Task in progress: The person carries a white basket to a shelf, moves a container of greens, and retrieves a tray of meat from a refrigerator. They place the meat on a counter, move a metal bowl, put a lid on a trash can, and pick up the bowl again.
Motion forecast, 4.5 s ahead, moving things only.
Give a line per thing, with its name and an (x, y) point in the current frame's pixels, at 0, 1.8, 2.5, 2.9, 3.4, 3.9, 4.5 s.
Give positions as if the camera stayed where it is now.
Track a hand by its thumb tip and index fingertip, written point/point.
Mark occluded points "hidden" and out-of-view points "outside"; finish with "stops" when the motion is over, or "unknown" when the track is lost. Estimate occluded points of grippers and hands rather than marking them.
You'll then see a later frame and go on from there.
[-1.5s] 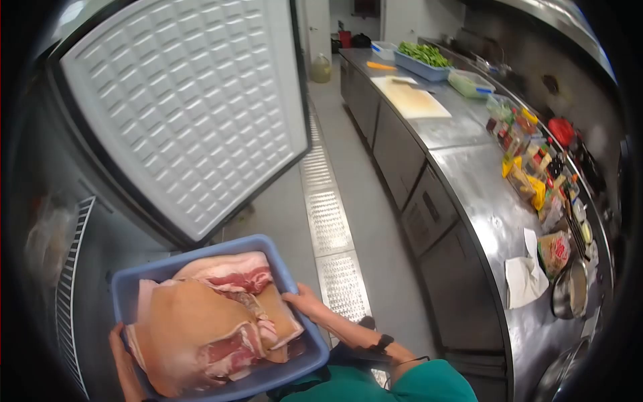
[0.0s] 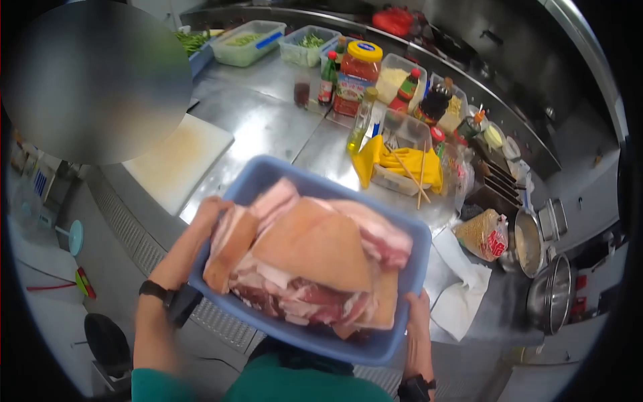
blue tray of raw pork: (311, 261) (282, 174) stops
left hand: (230, 201)/(227, 207) outside outside unknown
right hand: (407, 298)/(406, 288) (288, 343)/(293, 345) (315, 369)/(321, 371) unknown

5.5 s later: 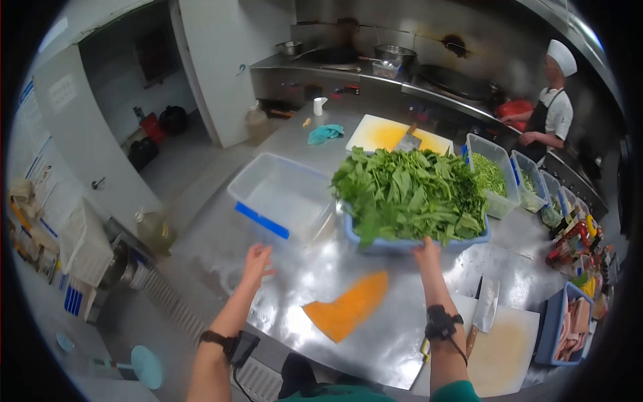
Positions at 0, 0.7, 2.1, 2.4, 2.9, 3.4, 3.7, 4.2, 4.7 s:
blue tray of leafy greens: (412, 199) (367, 193) (333, 146) stops
empty clear container with blue latch: (281, 196) (234, 223) (258, 210) stops
orange cloth: (348, 307) (348, 307) (363, 295) (370, 299) (364, 288) stops
cleaver with wooden handle: (483, 312) (483, 312) (483, 312) (483, 312) (483, 312) (483, 312) (483, 312) (501, 304) (529, 328)
left hand: (270, 249)/(261, 246) (200, 235)/(193, 219) (350, 321)/(353, 307) (384, 321)/(377, 317) (476, 277)/(481, 261) (560, 325)/(558, 321) (520, 317)/(523, 304) (507, 339)/(505, 336) (535, 357)/(533, 352)
right hand: (424, 237)/(423, 236) (363, 231)/(363, 230) outside outside unknown

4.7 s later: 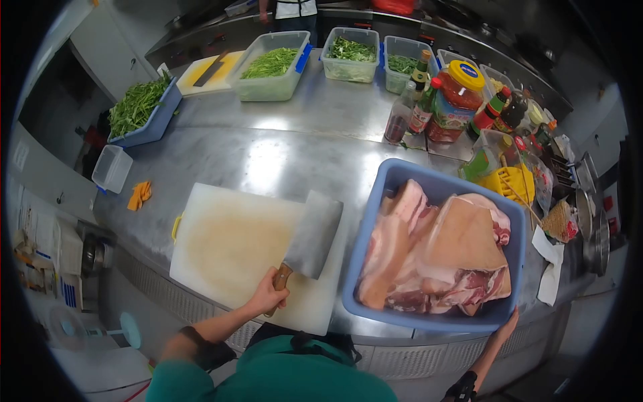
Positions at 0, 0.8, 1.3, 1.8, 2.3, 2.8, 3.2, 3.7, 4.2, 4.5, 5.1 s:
blue tray of raw pork: (438, 251) (438, 251) (438, 251) (448, 256) (442, 251) (405, 248) (305, 241) (278, 234) (264, 237) (217, 226) (143, 210)
cleaver with wooden handle: (309, 241) (421, 145) (571, 296) (511, 273) stops
left hand: (287, 291)/(282, 280) (394, 249)/(391, 236) (485, 302)/(499, 282) (374, 233)/(370, 234) (369, 223)/(372, 236) (343, 203)/(342, 221) (213, 204)/(225, 213) (194, 199)/(203, 208) (192, 188)/(199, 195) (156, 192)/(162, 196) (101, 235)/(107, 233)
right hand: (517, 312)/(514, 305) (496, 296)/(498, 283) (547, 325)/(547, 320) (503, 309)/(506, 309) (517, 295)/(513, 294) (487, 313)/(491, 306) (414, 312)/(423, 299) (417, 277)/(407, 283) (392, 259)/(394, 261) (311, 236)/(322, 239) (155, 150)/(163, 151)

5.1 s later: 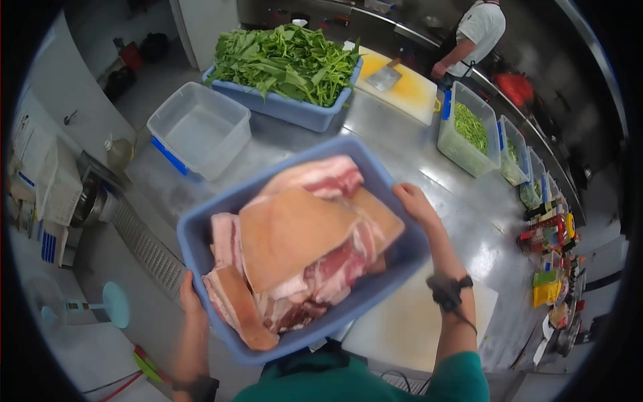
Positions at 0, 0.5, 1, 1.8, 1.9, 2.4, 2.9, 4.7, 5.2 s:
blue tray of raw pork: (299, 249) (293, 222) (293, 220) (293, 220) (293, 220) (293, 220) (293, 220) (293, 220) hidden
left hand: (190, 272)/(202, 267) (210, 288)/(220, 279) (205, 309)/(220, 316) (209, 398)/(212, 399) outside (138, 337)/(145, 337) (123, 327)/(127, 326) (152, 71)/(154, 72) (173, 52)/(174, 54)
right hand: (400, 191)/(399, 192) (365, 252)/(375, 232) (377, 314)/(374, 310) (269, 386)/(268, 387) (245, 376)/(247, 376) (180, 337)/(190, 337) (116, 254)/(124, 255) (189, 60)/(190, 62) (243, 15)/(244, 16)

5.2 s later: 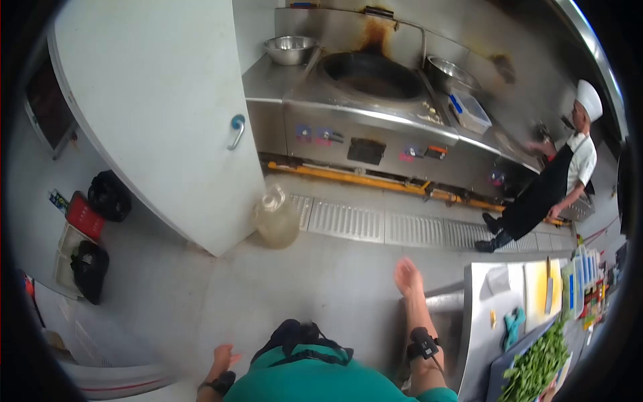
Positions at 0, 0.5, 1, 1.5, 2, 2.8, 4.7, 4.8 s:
stainless steel bowl: (289, 49) (289, 49) (289, 49) (289, 49) (290, 47) (325, 63) outside outside
left hand: (231, 345)/(232, 345) (254, 249)/(257, 251) (255, 206)/(258, 211) (258, 155)/(261, 160) (263, 155)/(266, 159) (246, 214)/(250, 219) outside outside
right hand: (408, 261)/(405, 258) (400, 116)/(396, 115) (335, 62)/(332, 63) (304, 49)/(302, 50) (300, 48)/(299, 50) (352, 44)/(350, 45) outside unknown

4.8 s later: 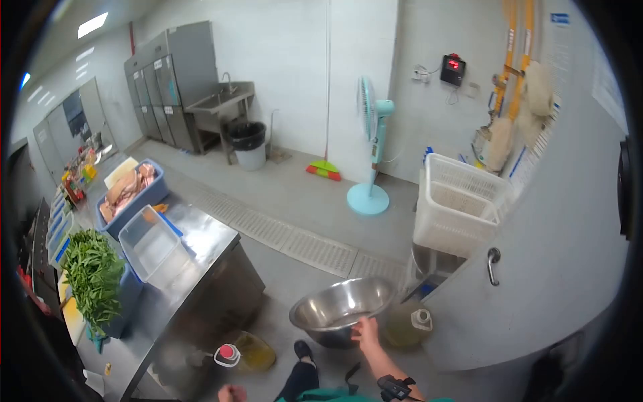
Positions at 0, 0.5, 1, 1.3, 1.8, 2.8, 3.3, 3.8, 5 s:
stainless steel bowl: (342, 312) (338, 226) (296, 164) (252, 135) (186, 111) (97, 165) (93, 188) hidden hidden
left hand: (231, 385)/(237, 386) (258, 226)/(261, 230) (229, 200)/(233, 201) (218, 182)/(221, 183) (191, 172)/(193, 174) (193, 183)/(197, 187) (188, 155)/(189, 156) (202, 132)/(202, 134) (234, 99)/(234, 95)
right hand: (360, 319)/(362, 319) (359, 225)/(356, 227) (310, 158)/(311, 162) (276, 127)/(274, 131) (207, 102)/(206, 105) (104, 154)/(103, 159) (98, 172)/(97, 177) (159, 152)/(162, 152) (264, 107)/(264, 109)

